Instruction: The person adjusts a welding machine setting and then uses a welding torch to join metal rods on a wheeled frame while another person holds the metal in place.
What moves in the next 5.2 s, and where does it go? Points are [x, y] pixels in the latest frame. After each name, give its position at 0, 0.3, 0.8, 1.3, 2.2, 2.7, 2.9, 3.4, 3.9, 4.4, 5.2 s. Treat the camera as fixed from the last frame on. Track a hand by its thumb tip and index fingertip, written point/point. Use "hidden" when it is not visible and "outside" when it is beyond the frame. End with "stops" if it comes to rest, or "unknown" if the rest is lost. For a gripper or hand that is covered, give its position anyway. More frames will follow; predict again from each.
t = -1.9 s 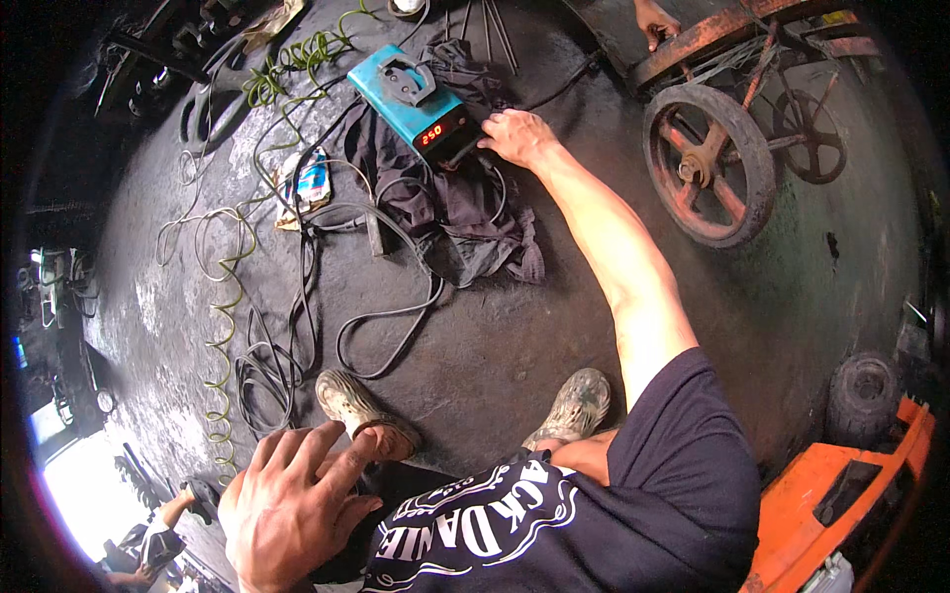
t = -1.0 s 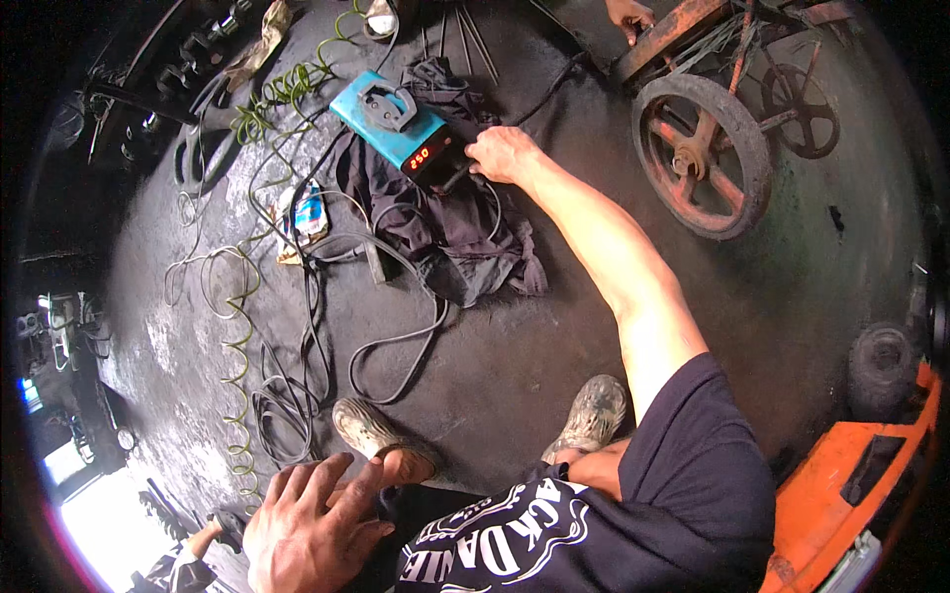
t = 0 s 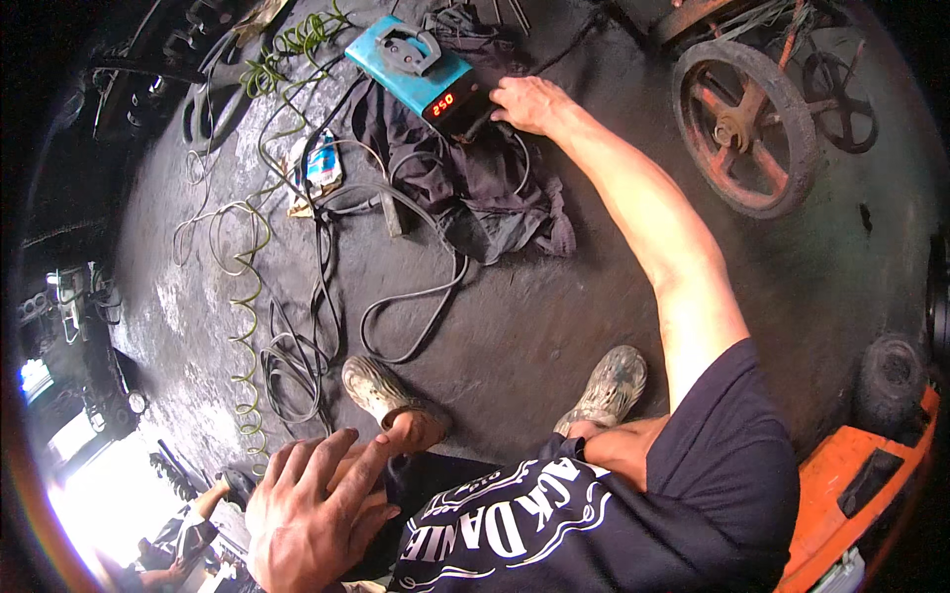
black welding ground cable with tape band: [537, 73] [537, 66] [536, 66] [537, 68] [542, 71] [549, 67] [547, 79] [551, 101] [548, 83] stops
left hand: [399, 516]/[384, 445] [380, 505]/[376, 443] [378, 502]/[373, 437] [386, 501]/[382, 436] [603, 179]/[609, 180] [526, 117]/[533, 115] [522, 107]/[526, 105] [510, 128]/[525, 126] [496, 109]/[515, 108] [492, 111]/[507, 109] [487, 112]/[497, 110]
right hand: [496, 117]/[499, 100] [492, 115]/[497, 100] [491, 111]/[497, 96] [492, 114]/[498, 99] [503, 116]/[504, 101] [573, 67]/[573, 64] [551, 73]/[550, 84] [562, 77]/[561, 81] [571, 61]/[566, 67] [566, 62]/[562, 68] [581, 55]/[559, 65]

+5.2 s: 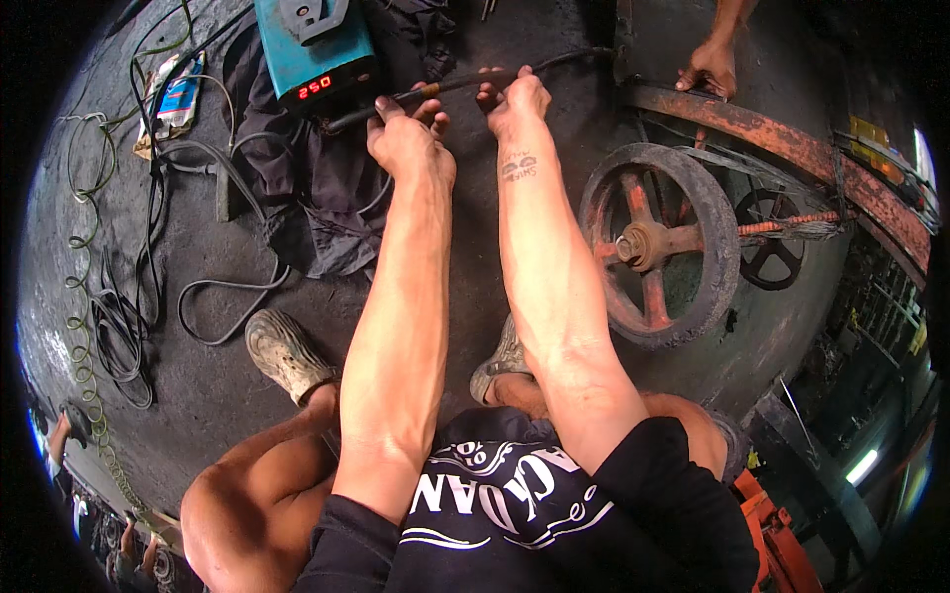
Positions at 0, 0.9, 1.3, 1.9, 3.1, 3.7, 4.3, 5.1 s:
black welding ground cable with tape band: [468, 80] [467, 102] [459, 119] [465, 128] [479, 127] [468, 127] [463, 125] [474, 128]
left hand: [376, 100]/[391, 98] [363, 117]/[381, 112] [359, 126]/[380, 126] [369, 131]/[392, 136] [378, 118]/[401, 126] [370, 117]/[389, 124] [375, 114]/[392, 125] [390, 117]/[406, 128]
right hand: [531, 68]/[497, 68] [528, 88]/[512, 88] [522, 107]/[506, 107] [529, 114]/[513, 116] [536, 118]/[517, 120] [528, 117]/[508, 121] stops

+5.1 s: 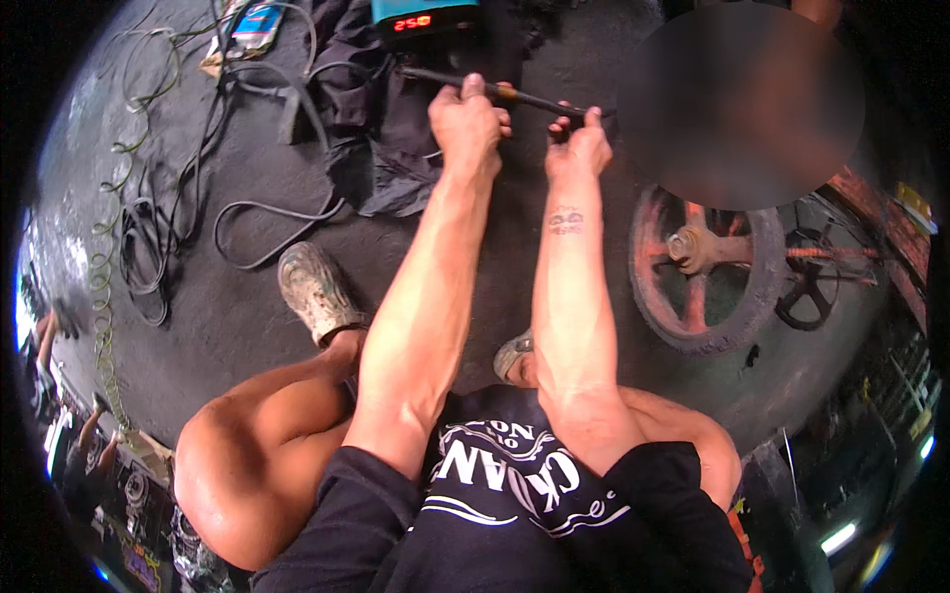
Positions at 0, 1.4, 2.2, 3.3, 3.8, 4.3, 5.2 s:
right hand: [597, 110]/[574, 105] [520, 326]/[532, 308] [519, 307]/[525, 290] unknown

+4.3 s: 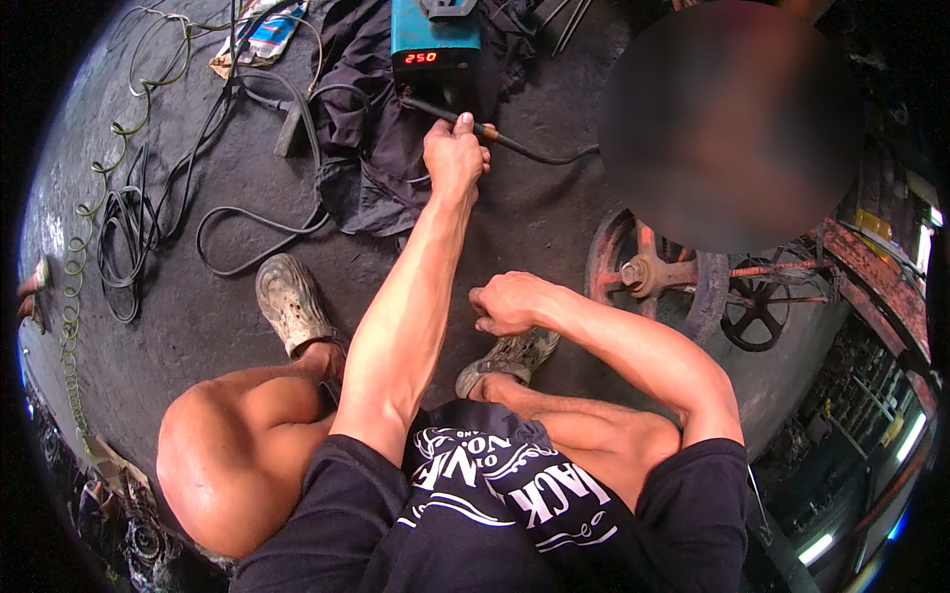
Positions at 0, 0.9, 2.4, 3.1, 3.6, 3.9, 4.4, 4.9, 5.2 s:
black welding ground cable with tape band: [518, 148] [520, 149] [513, 147] [548, 158] [512, 145] [519, 138] [519, 133] [519, 141] [532, 142]

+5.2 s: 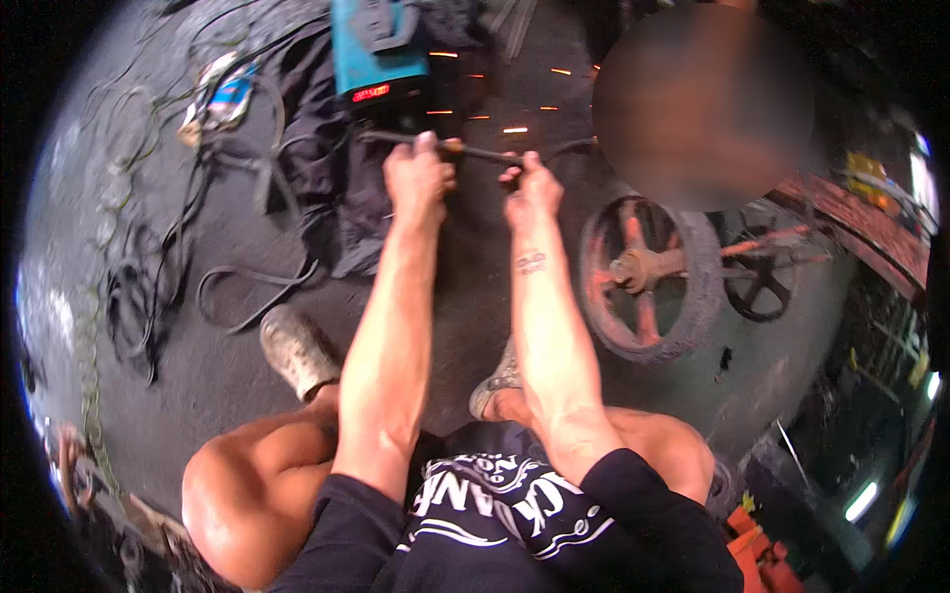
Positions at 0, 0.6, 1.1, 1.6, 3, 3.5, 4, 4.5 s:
right hand: [529, 152]/[519, 153] [523, 157]/[513, 157] [516, 158]/[510, 156] [509, 160]/[507, 159] [542, 469]/[535, 436] [544, 462]/[527, 423] [540, 461]/[523, 421] [543, 464]/[533, 425]

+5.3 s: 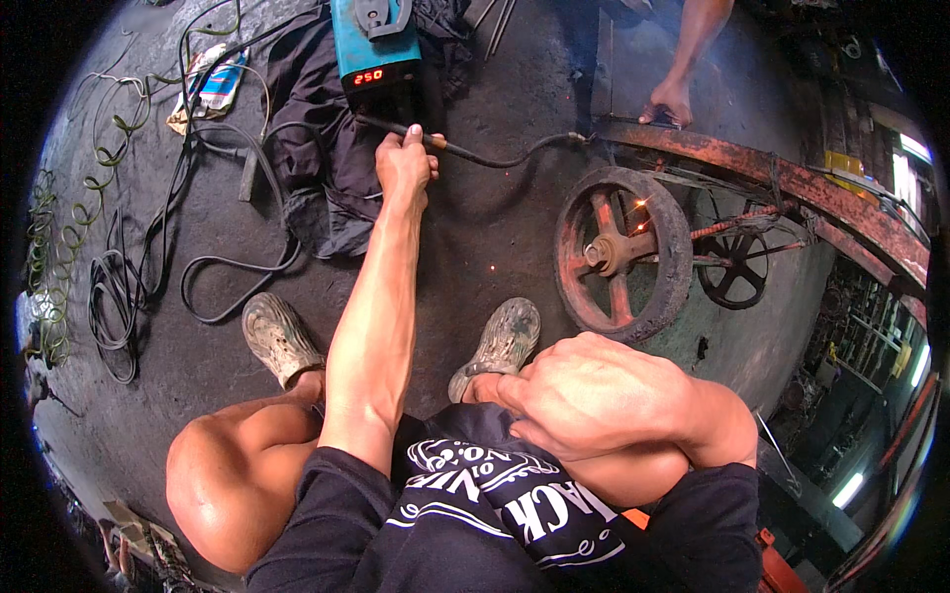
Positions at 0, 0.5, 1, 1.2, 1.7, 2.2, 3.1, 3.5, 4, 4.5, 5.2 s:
black welding ground cable with tape band: [472, 157] [472, 157] [473, 158] [473, 158] [479, 158] [493, 164] [475, 164] [471, 163] [469, 155] [434, 139] [485, 153]
left hand: [415, 124]/[425, 136] [413, 126]/[424, 134] [413, 126]/[426, 133] [414, 126]/[426, 134] [424, 124]/[432, 136] [439, 124]/[442, 132] [414, 129]/[425, 138] [413, 130]/[426, 137] [408, 123]/[416, 136] [410, 122]/[428, 128] [429, 124]/[440, 132]
right hand: [536, 419]/[520, 389] [534, 416]/[525, 390] [583, 212]/[557, 131] [589, 194]/[558, 124] unknown

